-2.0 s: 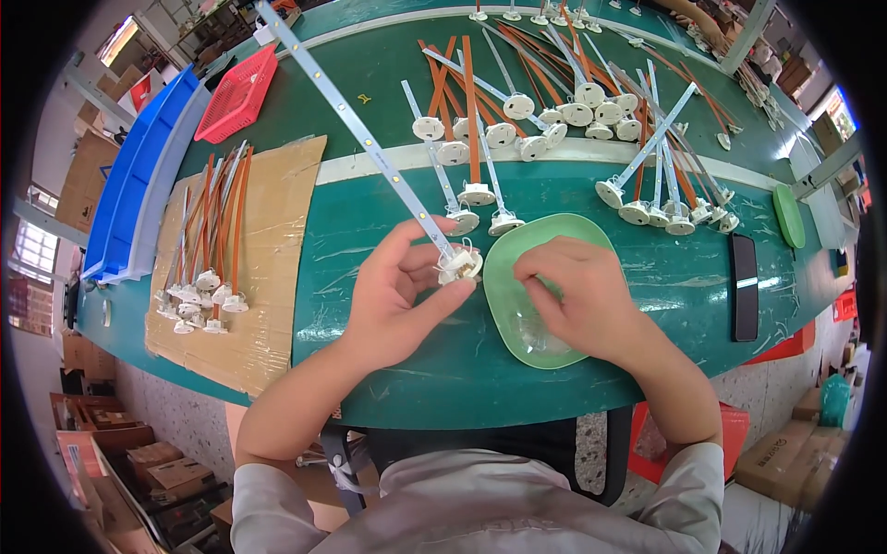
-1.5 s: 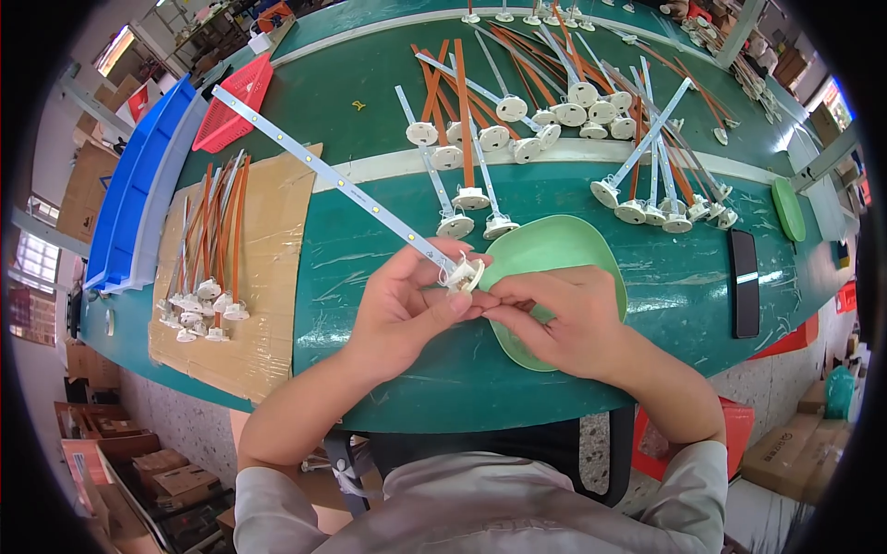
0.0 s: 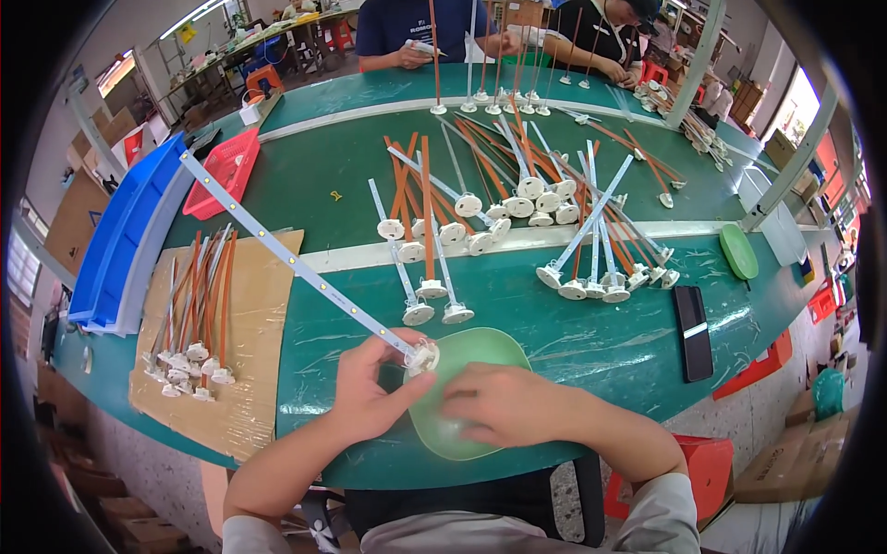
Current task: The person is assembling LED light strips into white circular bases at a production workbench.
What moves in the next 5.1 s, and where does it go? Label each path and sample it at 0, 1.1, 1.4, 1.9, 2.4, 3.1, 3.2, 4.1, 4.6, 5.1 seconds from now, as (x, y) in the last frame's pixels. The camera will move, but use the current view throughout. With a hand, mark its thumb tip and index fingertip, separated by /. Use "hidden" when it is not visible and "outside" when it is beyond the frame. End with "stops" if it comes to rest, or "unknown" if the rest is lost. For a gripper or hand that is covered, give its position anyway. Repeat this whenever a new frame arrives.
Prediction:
LED strip with white round base: (312, 274) (292, 313) (294, 313) (305, 369) (311, 385) (342, 365) (341, 364) (337, 368) (268, 256) (237, 299)
left hand: (425, 376)/(420, 340) (422, 392)/(417, 345) (423, 387)/(414, 338) (417, 415)/(412, 348) (421, 435)/(417, 362) (416, 458)/(439, 394) (418, 459)/(442, 392) (425, 458)/(444, 394) (290, 368)/(272, 359) (277, 363)/(251, 341)
right hand: (467, 432)/(450, 414) (464, 375)/(450, 363) (463, 369)/(448, 366) (464, 377)/(458, 366) (459, 402)/(454, 393) (462, 430)/(445, 419) (460, 434)/(448, 424) (460, 431)/(451, 420) (463, 412)/(465, 407) outside

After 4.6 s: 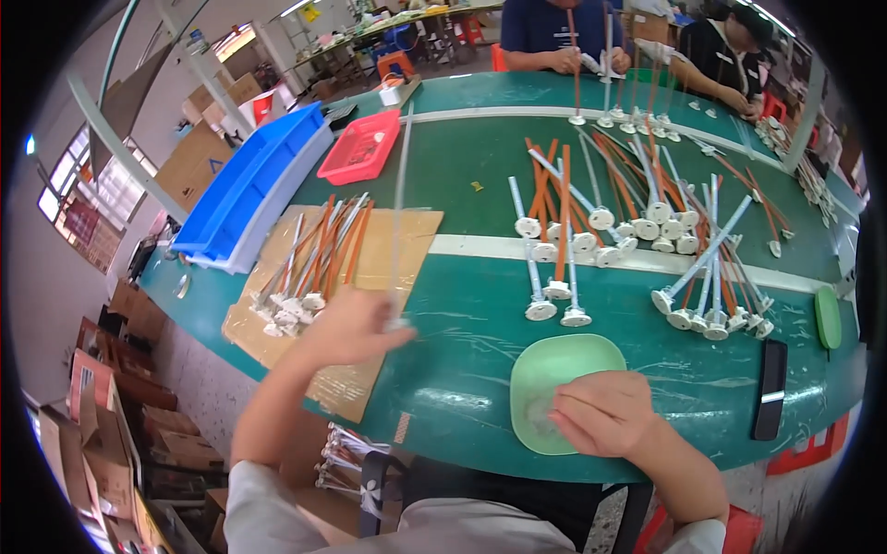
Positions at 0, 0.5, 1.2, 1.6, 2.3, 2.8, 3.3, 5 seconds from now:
LED strip with white round base: (399, 229) (362, 262) stops
LED strip with white round base: (563, 222) (563, 222) (563, 222) (563, 222) (560, 212) (560, 238) (527, 238) (511, 284)
left hand: (403, 333)/(387, 321) (393, 326)/(372, 301) (465, 359)/(452, 351) (510, 280)/(509, 291) (526, 310)/(520, 314) (543, 357)/(548, 341) (537, 404)/(545, 357) (534, 377)/(545, 325)
right hand: (558, 406)/(563, 400) (517, 553)/(506, 539) (689, 533)/(681, 533) (591, 285)/(590, 274) (576, 292)/(558, 270) (568, 353)/(586, 323) (554, 400)/(560, 389) (522, 536)/(535, 527)

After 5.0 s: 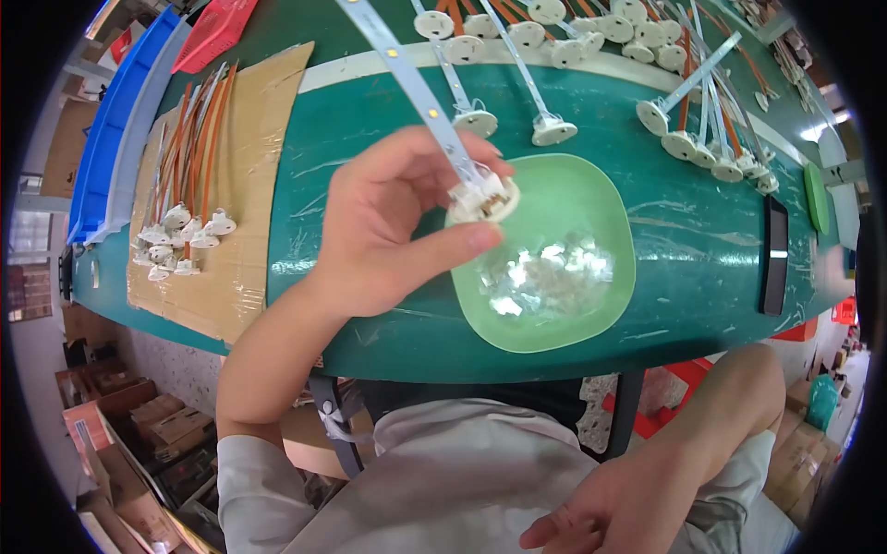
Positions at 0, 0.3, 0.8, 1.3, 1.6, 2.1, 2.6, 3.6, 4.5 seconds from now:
LED strip with white round base: (413, 90) (368, 71) (356, 59) (334, 66) (302, 158) (326, 176) (336, 158) (339, 176) (316, 42)
left hand: (485, 244)/(489, 151) (466, 215)/(457, 136) (468, 207)/(459, 139) (456, 209)/(454, 138) (418, 242)/(414, 139) (449, 312)/(454, 197) (445, 313)/(453, 197) (458, 310)/(457, 208) (348, 155)/(334, 119)
right hand: (520, 503)/(536, 493) (522, 291)/(534, 264) (495, 241)/(489, 214) (495, 249)/(495, 230) (514, 249)/(518, 242) (485, 281)/(493, 268) (503, 283)/(496, 268) (512, 271)/(515, 258) (517, 222)/(527, 212)

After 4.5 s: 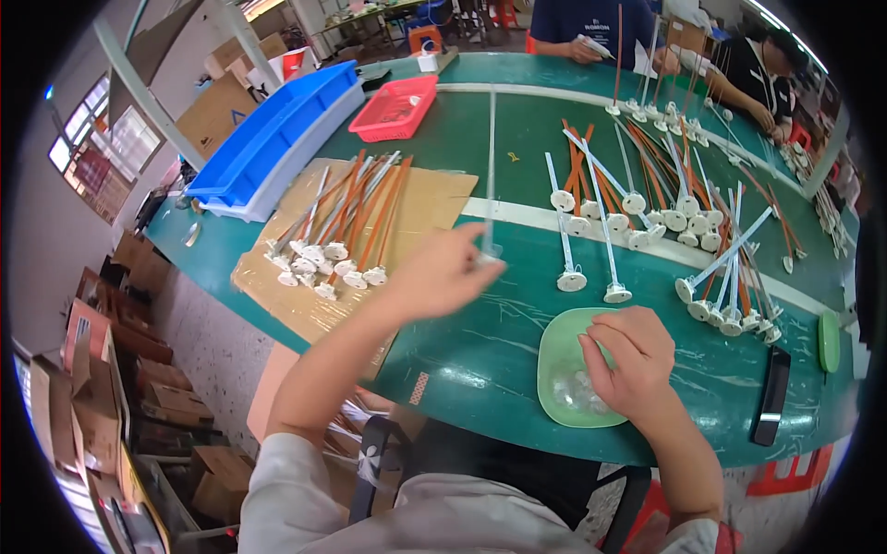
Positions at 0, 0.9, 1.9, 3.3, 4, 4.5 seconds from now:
LED strip with white round base: (491, 180) (400, 204) (400, 217) stops
LED strip with white round base: (603, 224) (603, 224) (613, 169) (558, 223) (458, 276) (463, 270)
left hand: (497, 270)/(490, 241) (442, 270)/(440, 248) (584, 346)/(597, 309) (562, 343)/(576, 306) (565, 330)/(559, 280) (561, 331)/(560, 292)
right hand: (587, 338)/(595, 332) (633, 288)/(641, 280) (606, 291)/(599, 292) (589, 345)/(595, 331) (576, 365)/(578, 351) (587, 346)/(588, 334)

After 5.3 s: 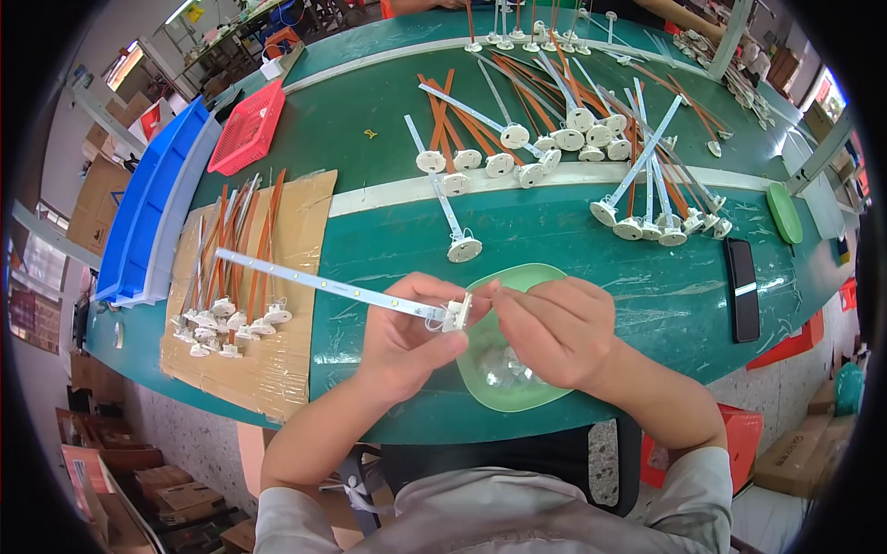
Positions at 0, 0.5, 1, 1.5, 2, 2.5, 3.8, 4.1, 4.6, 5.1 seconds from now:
LED strip with white round base: (346, 289) (354, 284) (349, 287) (335, 300) (335, 314) (341, 319) (396, 297) (395, 296) (366, 251) (190, 256)
left hand: (462, 335)/(458, 294) (434, 326)/(448, 289) (432, 326)/(445, 291) (457, 343)/(448, 290) (466, 352)/(452, 291) (474, 354)/(459, 293) (460, 368)/(459, 300) (464, 374)/(462, 304) (471, 347)/(474, 296) (235, 313)/(217, 313)
right hand: (518, 315)/(505, 295) (501, 308)/(498, 290) (502, 304)/(507, 293) (500, 310)/(493, 301) (504, 306)/(497, 300) (505, 303)/(500, 299) (502, 354)/(498, 334) (498, 346)/(494, 334) (500, 346)/(502, 329) (493, 349)/(504, 337)

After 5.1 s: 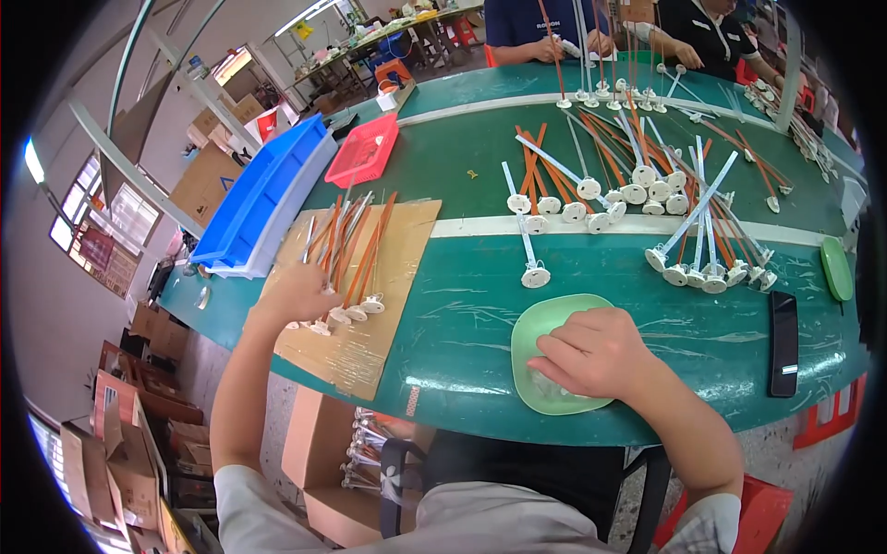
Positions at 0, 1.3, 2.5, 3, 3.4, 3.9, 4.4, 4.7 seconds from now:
LED strip with white round base: (310, 242) (360, 248) stops
LED strip with white round base: (510, 184) (482, 198) (396, 227) (491, 210) (519, 225) (467, 257) (486, 264) (483, 260)
left hand: (335, 298)/(319, 295) (475, 231)/(466, 221) (369, 281)/(384, 263) (458, 238)/(467, 201) (530, 334)/(553, 295) (524, 370)/(553, 318) (517, 361)/(551, 300) (523, 359)/(551, 293)
right hand: (543, 359)/(553, 348) (550, 341)/(561, 343) (547, 348)/(559, 352) (541, 345)/(552, 338) (547, 343)/(555, 322) (550, 353)/(535, 339) stops

